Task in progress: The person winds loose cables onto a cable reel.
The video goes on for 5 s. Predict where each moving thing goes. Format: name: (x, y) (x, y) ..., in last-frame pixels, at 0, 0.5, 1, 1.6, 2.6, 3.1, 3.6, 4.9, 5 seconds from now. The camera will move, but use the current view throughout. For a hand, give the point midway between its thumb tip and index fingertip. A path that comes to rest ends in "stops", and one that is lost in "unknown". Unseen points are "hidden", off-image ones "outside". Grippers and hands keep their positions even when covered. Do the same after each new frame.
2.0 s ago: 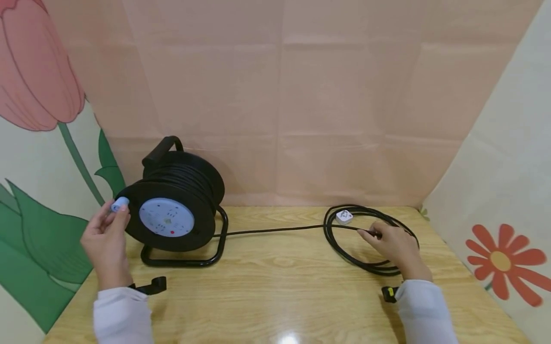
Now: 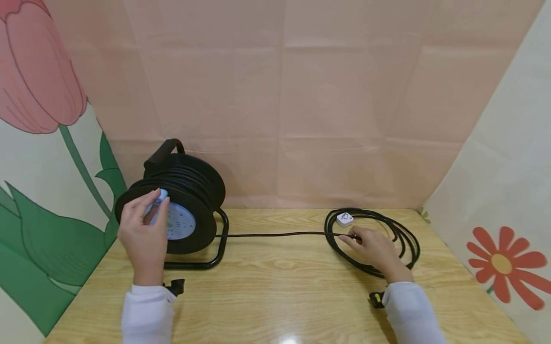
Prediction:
left hand: (178, 197) (187, 197) (203, 202) (214, 209) (222, 226) (224, 236) (220, 246) (203, 257) (201, 258)
right hand: (358, 239) (356, 237) (356, 236) (354, 238) (350, 242) (352, 240) (344, 242) (322, 237) (320, 237)

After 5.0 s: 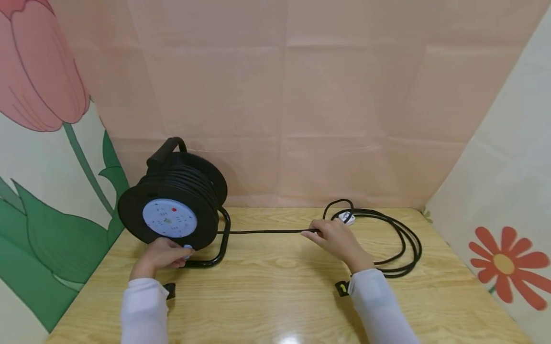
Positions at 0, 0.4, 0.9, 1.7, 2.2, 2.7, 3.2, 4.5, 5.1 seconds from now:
left hand: (203, 256) (195, 257) (180, 254) (165, 245) (152, 235) (145, 229) (141, 223) (136, 204) (138, 200)
right hand: (321, 236) (313, 235) (297, 234) (290, 236) (287, 238) (296, 236) (291, 238) (280, 235) (277, 236)

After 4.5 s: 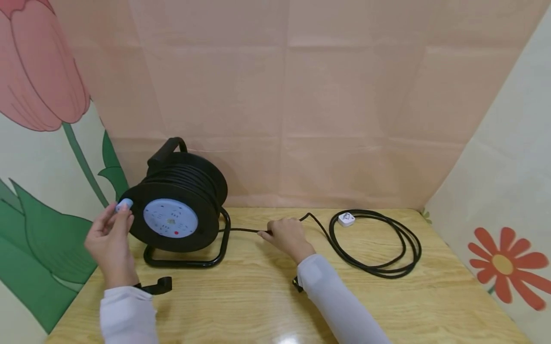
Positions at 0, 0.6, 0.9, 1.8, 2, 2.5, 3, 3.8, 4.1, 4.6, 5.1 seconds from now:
left hand: (136, 204) (138, 200) (144, 198) (165, 192) (170, 193) (188, 195) (202, 199) (217, 208) stops
right hand: (281, 236) (278, 236) (272, 232) (258, 228) (255, 228) (249, 228) (246, 226) (257, 229) (265, 230) (281, 235) (310, 242)

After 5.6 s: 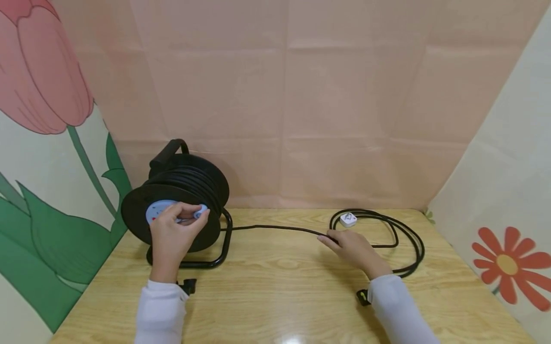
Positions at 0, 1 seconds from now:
black cable with white plug: (331, 233) (347, 233)
right hand: (337, 244) (388, 240)

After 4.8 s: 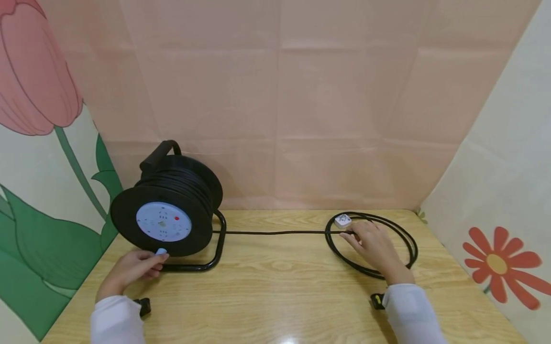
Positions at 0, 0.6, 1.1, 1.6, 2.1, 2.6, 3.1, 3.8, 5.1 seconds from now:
black cable with white plug: (336, 232) (332, 234) (329, 239) (329, 239) (328, 240) (327, 239) (327, 235) (326, 233) (331, 238)
left hand: (178, 260) (165, 254) (158, 250) (152, 244) (145, 239) (139, 233) (133, 224) (131, 213) (140, 200)
right hand: (359, 238) (349, 237) (346, 242) (343, 245) (338, 247) (333, 247) (323, 250) (310, 250) (287, 223)

